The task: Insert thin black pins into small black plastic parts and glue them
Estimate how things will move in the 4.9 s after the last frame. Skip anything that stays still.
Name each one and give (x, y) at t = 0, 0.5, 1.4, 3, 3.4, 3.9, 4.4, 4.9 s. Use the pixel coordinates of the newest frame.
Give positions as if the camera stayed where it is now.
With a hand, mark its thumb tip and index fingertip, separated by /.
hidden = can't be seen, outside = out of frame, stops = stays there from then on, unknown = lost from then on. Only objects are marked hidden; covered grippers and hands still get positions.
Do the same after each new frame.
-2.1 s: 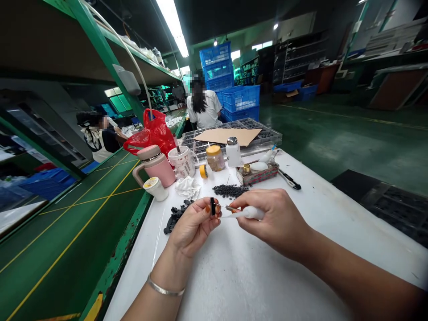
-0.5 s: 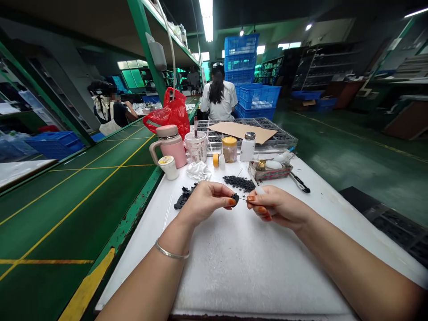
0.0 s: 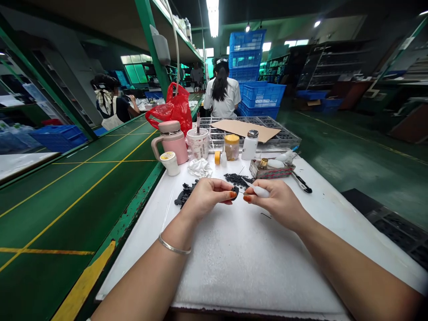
white glue bottle: (261, 192) (260, 191) (261, 190) (287, 184) (270, 201) (271, 191) (287, 184) (276, 194)
small black plastic part: (235, 192) (236, 194) (234, 189) (213, 171) (213, 172) (221, 178) (238, 191) (243, 196)
thin metal tool: (253, 203) (261, 211) (245, 193) (274, 191) hidden hidden hidden hidden
left hand: (239, 194)/(237, 192) (239, 198)/(238, 195) (237, 193)/(234, 189) (217, 173)/(214, 169) (216, 174)/(215, 170) (225, 183)/(222, 174) (240, 192)/(241, 185) (246, 196)/(249, 192)
right hand: (245, 196)/(249, 199) (245, 198)/(246, 203) (244, 198)/(250, 195) (277, 193)/(279, 192) (269, 213)/(269, 211) (264, 202)/(260, 201) (260, 190)/(263, 192) (256, 192)/(260, 195)

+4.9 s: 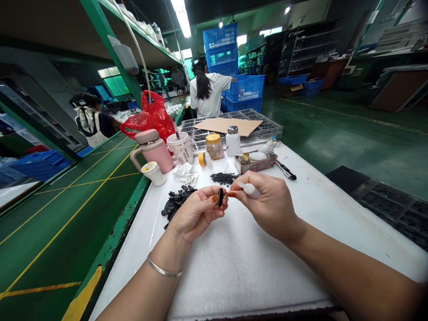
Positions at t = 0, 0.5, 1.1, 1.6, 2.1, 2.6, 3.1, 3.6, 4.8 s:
white glue bottle: (251, 190) (238, 201) (247, 192) (244, 193) (245, 190) (243, 184) (255, 170) (248, 176) (253, 170)
small black plastic part: (221, 197) (220, 194) (219, 196) (220, 197) (219, 195) (222, 197) (215, 190) (212, 191) (214, 197)
left hand: (222, 198)/(227, 192) (223, 197)/(221, 195) (222, 197)/(224, 196) (222, 195)/(223, 194) (222, 194)/(220, 193) (224, 198)/(222, 194) (217, 190)/(212, 189) (217, 193)/(212, 190) (215, 201)/(215, 173)
right hand: (231, 191)/(235, 194) (236, 195)/(231, 198) (230, 190)/(235, 193) (233, 191)/(235, 195) (227, 192)/(235, 197) (223, 195)/(230, 196) (236, 175)/(245, 180) (240, 177)/(238, 181) (241, 172)/(246, 175)

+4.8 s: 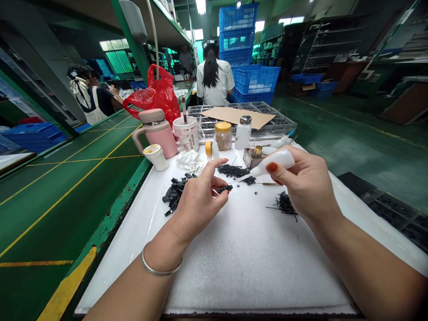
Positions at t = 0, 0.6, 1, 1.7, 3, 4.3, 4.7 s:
white glue bottle: (276, 162) (276, 162) (272, 158) (264, 165) (245, 182) (244, 188) (247, 189)
small black plastic part: (225, 188) (224, 189) (229, 214) stops
crumpled white tissue: (190, 161) (190, 161) (190, 161) (187, 163) (226, 187) (188, 164) (188, 164)
left hand: (224, 192)/(228, 162) (223, 193)/(228, 167) (233, 212)/(236, 205) (196, 148)/(192, 150) (228, 168)/(226, 160) (218, 178)/(227, 178) (207, 181)/(216, 183)
right hand: (264, 163)/(265, 167) (268, 160)/(267, 165) (268, 151)/(271, 165) (253, 169)/(250, 167) (235, 182)/(245, 198) (233, 191)/(246, 198) (238, 191)/(250, 195)

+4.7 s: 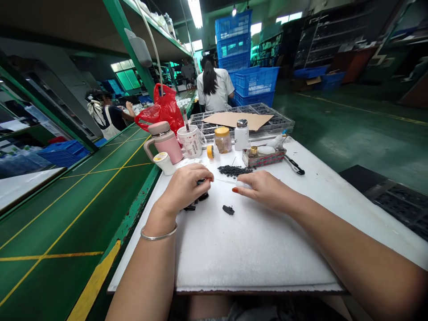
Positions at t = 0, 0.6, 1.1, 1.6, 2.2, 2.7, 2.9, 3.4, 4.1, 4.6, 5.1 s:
white glue bottle: (243, 185) (249, 177) (256, 170) (261, 165) (247, 175) (234, 199) (230, 205) (253, 176) (251, 178) (254, 174) (252, 170)
small black plastic part: (228, 210) (228, 210) (228, 210) (231, 202) (230, 177) (187, 157) (189, 159) (223, 173) (233, 179) stops
thin black pin: hidden hidden hidden hidden (229, 208) (224, 212) (223, 213) (232, 180) hidden hidden hidden
left hand: (207, 180)/(214, 181) (203, 165)/(204, 181) (230, 210)/(237, 197) (234, 207)/(233, 204) (230, 180)/(229, 176) (190, 159)/(190, 155) (192, 161)/(189, 156) (225, 174)/(225, 171) (236, 179)/(232, 177) (237, 178)/(231, 177) (232, 178)/(227, 177)
right hand: (234, 187)/(247, 191) (238, 180)/(255, 185) (244, 172)/(259, 178) (248, 172)/(259, 176) (232, 183)/(238, 185) (227, 211)/(233, 209) (229, 211)/(229, 214) (239, 179)/(236, 181) (247, 178)/(244, 178) (243, 177)/(245, 177) (235, 177)/(242, 178)

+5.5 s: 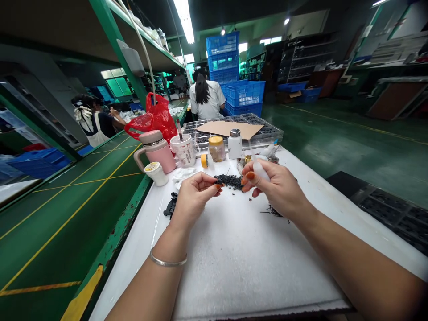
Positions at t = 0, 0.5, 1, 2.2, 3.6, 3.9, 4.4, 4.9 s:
white glue bottle: (261, 173) (255, 178) (262, 168) (259, 170) (263, 163) (264, 160) (250, 182) (254, 180)
small black plastic part: (219, 185) (210, 185) (215, 188) (215, 190) (215, 189) (216, 188) (228, 186) (235, 189)
left hand: (223, 185)/(217, 182) (215, 185)/(207, 174) (215, 192)/(213, 182) (215, 193)/(216, 184) (215, 192)/(214, 182) (217, 191)/(212, 181) (233, 190)/(215, 179) (238, 189)/(222, 173)
right hand: (244, 173)/(245, 175) (247, 178)/(246, 170) (247, 176)/(254, 167) (249, 171)/(253, 175) (263, 157)/(261, 165) (260, 159)/(263, 158) (229, 190)/(229, 186) (234, 180)/(238, 186)

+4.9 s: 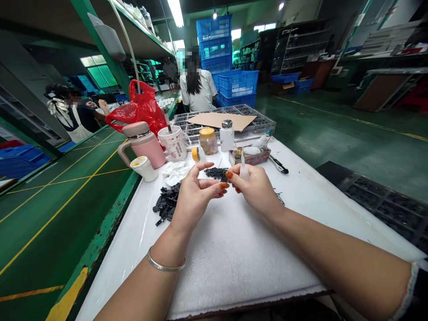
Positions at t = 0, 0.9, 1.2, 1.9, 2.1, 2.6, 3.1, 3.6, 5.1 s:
white glue bottle: (244, 171) (277, 145) (265, 158) (246, 180) (246, 180) (246, 182) (244, 185) (244, 185) (242, 181)
small black plastic part: (225, 181) (251, 152) (241, 166) (222, 188) (222, 190) (221, 192) (220, 194) (220, 196) (224, 199)
tiny black plastic ring: hidden hidden (226, 178) (214, 186) (214, 187) (213, 187) (215, 187) hidden hidden
left hand: (227, 181)/(212, 165) (241, 188)/(246, 192) (225, 177)/(223, 176) (213, 185)/(211, 182) (214, 186)/(211, 184) (214, 185)/(209, 180) (214, 186)/(211, 186) (217, 190)/(213, 188) (220, 189)/(216, 193)
right hand: (223, 172)/(229, 178) (257, 141)/(254, 153) (242, 157)/(246, 168) (225, 180)/(230, 188) (224, 181)/(231, 189) (224, 184)/(229, 191) (225, 187)/(230, 192) (224, 189)/(230, 195) (219, 192)/(231, 197)

